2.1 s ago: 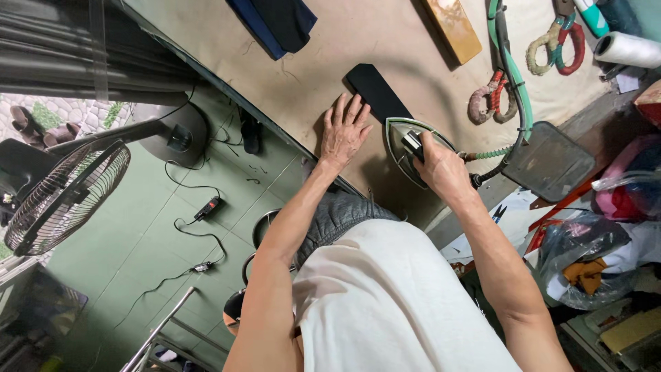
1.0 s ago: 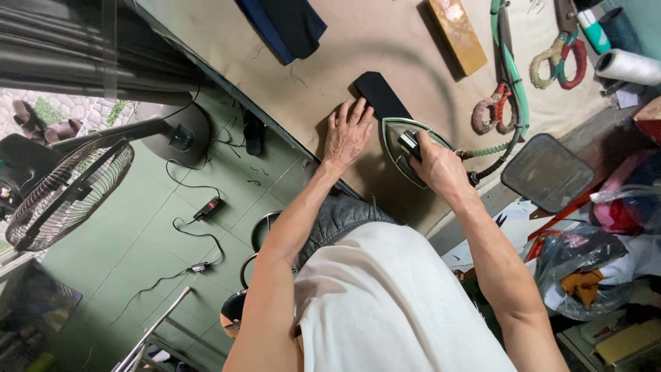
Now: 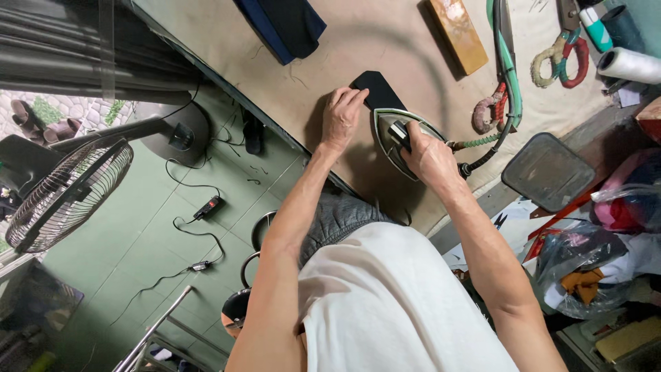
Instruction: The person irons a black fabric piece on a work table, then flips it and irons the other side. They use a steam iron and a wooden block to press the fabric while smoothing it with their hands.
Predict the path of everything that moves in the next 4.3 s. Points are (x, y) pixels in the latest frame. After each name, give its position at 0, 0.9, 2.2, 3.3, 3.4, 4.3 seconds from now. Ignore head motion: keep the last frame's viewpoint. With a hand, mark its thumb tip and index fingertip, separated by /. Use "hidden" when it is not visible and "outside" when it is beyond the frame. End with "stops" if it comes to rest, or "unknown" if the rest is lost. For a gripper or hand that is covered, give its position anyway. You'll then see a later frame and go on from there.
steam iron: (412, 146) (409, 142) (403, 137) (414, 151) (419, 148) (399, 124)
left hand: (358, 99)/(367, 91) (357, 89)/(365, 84) (356, 94)/(359, 84) (363, 92)/(357, 85) (364, 93)/(357, 85) (349, 88)/(357, 81)
right hand: (406, 152)/(412, 135) (403, 149)/(408, 132) (395, 144)/(403, 127) (406, 157)/(413, 140) (411, 148)/(420, 135) (381, 120)/(398, 114)

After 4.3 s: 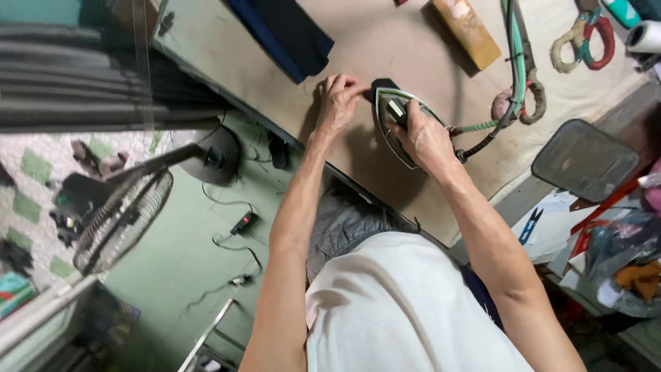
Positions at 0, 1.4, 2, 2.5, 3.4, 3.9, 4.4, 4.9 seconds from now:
steam iron: (412, 128) (414, 138) (414, 138) (412, 139) (408, 138) (410, 144) (419, 119) (401, 117)
right hand: (393, 126)/(410, 118) (397, 136)/(410, 125) (399, 137)/(411, 124) (399, 139)/(410, 128) (393, 142)/(406, 129) (399, 147)/(412, 136) (407, 115)/(422, 100) (383, 112)/(401, 103)

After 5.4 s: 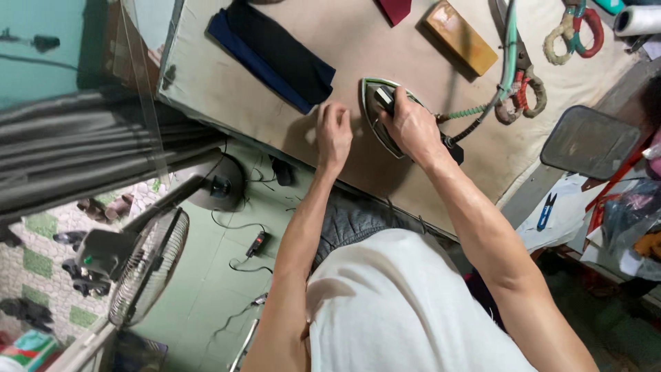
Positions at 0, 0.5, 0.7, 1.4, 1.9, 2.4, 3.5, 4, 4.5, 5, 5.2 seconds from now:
steam iron: (398, 118) (399, 144) (401, 146) (418, 163) (423, 150) (402, 139) (469, 178) (418, 136) (407, 140) (458, 179) (473, 191)
left hand: (346, 110)/(345, 113) (317, 118)/(322, 112) (331, 109)/(336, 104) (376, 108)/(376, 108) (373, 108)/(377, 104) (336, 117)/(340, 108) (380, 110)/(378, 107) (369, 103)/(369, 100) (349, 96)/(356, 87) (477, 41)/(504, 25) (462, 67)/(513, 35)
right hand: (382, 114)/(397, 103) (383, 145)/(396, 134) (386, 150)/(400, 138) (402, 167)/(418, 158) (411, 155)/(424, 141) (383, 146)/(395, 132) (458, 187)/(471, 176) (397, 142)/(416, 134) (385, 146)/(401, 135) (444, 189)/(461, 179) (464, 199)/(480, 190)

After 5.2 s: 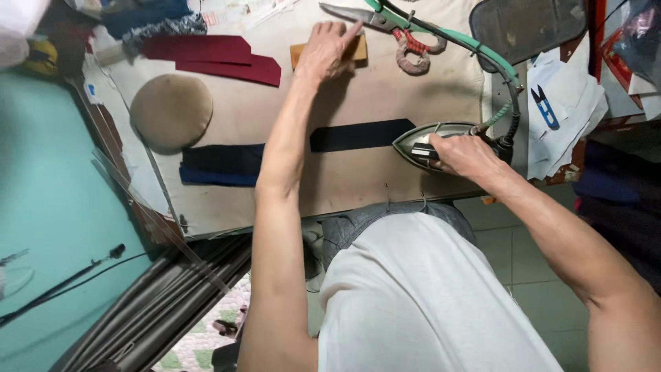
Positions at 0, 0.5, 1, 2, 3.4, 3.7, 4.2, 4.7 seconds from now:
steam iron: (444, 148) (444, 144) (443, 144) (511, 114) (531, 31) stops
black fabric piece: (362, 135) (362, 135) (362, 135) (362, 135) (336, 99) (233, 60) stops
wooden block: (328, 55) (347, 134) (336, 145) (396, 144) (349, 77) stops
black fabric piece: (224, 159) (224, 159) (224, 159) (224, 159) (224, 159) (224, 159) (223, 159) (318, 166)
left hand: (351, 67)/(362, 19) (367, 141)/(377, 128) (348, 155)/(360, 139) (410, 158)/(421, 141) (292, 91)/(297, 87) (197, 48)/(171, 24) (266, 164)/(256, 153) (341, 168)/(337, 158)
right hand: (436, 162)/(442, 145) (430, 154)/(440, 144) (426, 157)/(439, 142) (499, 106)/(518, 93) (446, 134)/(450, 135) (427, 154)/(432, 153) (362, 168)/(360, 161) (344, 166)/(337, 156)

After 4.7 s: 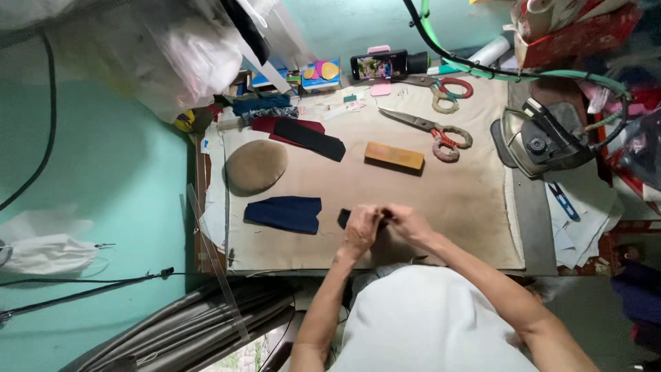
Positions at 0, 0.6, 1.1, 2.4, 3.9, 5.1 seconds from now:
black fabric piece: (362, 217) (439, 198) (438, 200) (427, 209) (402, 206) (403, 207)
left hand: (382, 216)/(380, 207) (386, 210)/(382, 194) (397, 194)/(391, 182) (386, 208)/(386, 198) (362, 219)/(367, 211) (424, 213)/(425, 211)
right hand: (383, 220)/(378, 211) (481, 208)/(493, 196) (480, 214)/(483, 207) (468, 219)/(471, 211) (443, 214)/(446, 214) (446, 214)/(445, 213)

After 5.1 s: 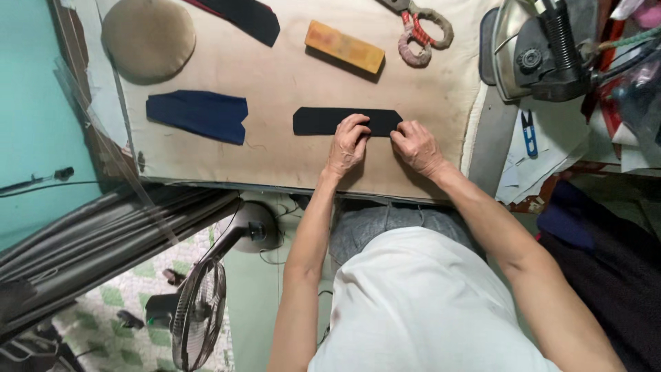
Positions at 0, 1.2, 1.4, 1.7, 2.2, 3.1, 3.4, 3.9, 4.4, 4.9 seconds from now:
blue thread snips: (529, 134) (529, 134) (529, 134) (529, 134) (529, 134) (399, 148) (398, 144) (402, 140) stops
left hand: (369, 134)/(370, 132) (388, 132)/(399, 127) (384, 128)/(395, 128) (387, 127)/(394, 131) (393, 120)/(394, 119) (390, 128)/(404, 129) (389, 129)/(403, 130) (392, 131)/(404, 133) (389, 129)/(406, 128) (390, 131)/(406, 133)
right hand: (395, 136)/(394, 135) (404, 130)/(407, 130) (399, 131)/(408, 130) (452, 112)/(452, 110) (535, 125)/(536, 119) (399, 155)/(411, 147) (399, 152)/(410, 145) (400, 148)/(410, 143) stops

